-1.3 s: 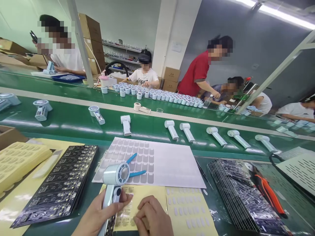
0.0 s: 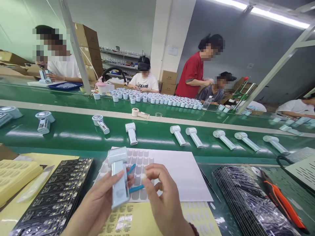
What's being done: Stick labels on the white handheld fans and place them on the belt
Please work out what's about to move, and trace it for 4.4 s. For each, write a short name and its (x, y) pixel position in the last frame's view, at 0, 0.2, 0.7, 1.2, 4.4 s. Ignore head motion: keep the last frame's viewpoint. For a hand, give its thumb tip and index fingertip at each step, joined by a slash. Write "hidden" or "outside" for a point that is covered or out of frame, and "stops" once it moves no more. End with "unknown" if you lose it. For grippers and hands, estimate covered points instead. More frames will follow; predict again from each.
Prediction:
white handheld fan: (120, 176) (115, 144) (139, 135) (152, 129) (152, 129)
left hand: (125, 172)/(127, 166) (123, 157)/(122, 149) unknown
right hand: (144, 181)/(143, 178) (155, 169)/(156, 156) (156, 166)/(152, 154) (154, 164)/(150, 152) (120, 224)/(124, 222)

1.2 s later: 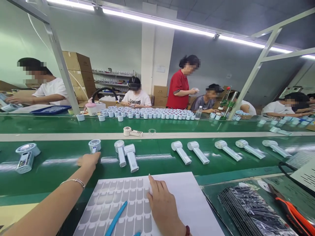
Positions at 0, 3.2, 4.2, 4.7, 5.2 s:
white handheld fan: hidden hidden (91, 207) (93, 158) (104, 162)
white handheld fan: (26, 157) (26, 157) (26, 157) (26, 157) (58, 181)
right hand: (152, 195)/(146, 178) outside (151, 205)/(148, 189) (157, 204)/(147, 194) (155, 204)/(148, 187)

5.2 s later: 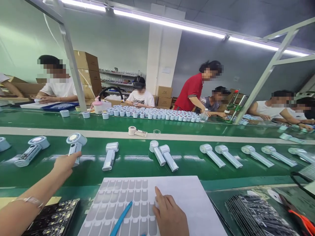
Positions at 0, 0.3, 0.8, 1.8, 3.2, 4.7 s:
white handheld fan: (77, 177) (87, 196) outside outside outside (118, 158)
white handheld fan: (32, 151) (32, 151) (32, 151) (32, 151) (32, 151) (69, 148)
right hand: (159, 205)/(153, 188) (158, 205)/(155, 188) outside outside/(134, 227) outside unknown

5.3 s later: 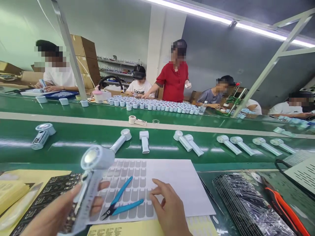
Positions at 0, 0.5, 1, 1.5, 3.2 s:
white handheld fan: (79, 160) (88, 227) (91, 235) outside outside
right hand: (155, 194)/(151, 181) (156, 195)/(154, 177) outside/(130, 203) outside/(117, 212) outside

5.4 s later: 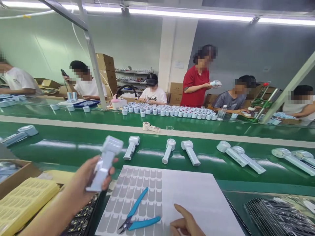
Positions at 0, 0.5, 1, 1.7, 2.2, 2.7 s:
white handheld fan: (105, 164) outside outside outside outside hidden
left hand: (104, 160)/(115, 161) (128, 211)/(127, 214) (125, 214)/(124, 215) (123, 231)/(123, 223) outside unknown

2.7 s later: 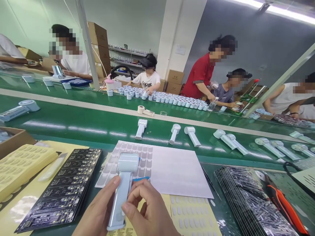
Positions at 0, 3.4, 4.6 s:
white handheld fan: (21, 110) (110, 166) hidden
right hand: (123, 211)/(128, 212) (124, 191)/(130, 162) (127, 195)/(141, 173)

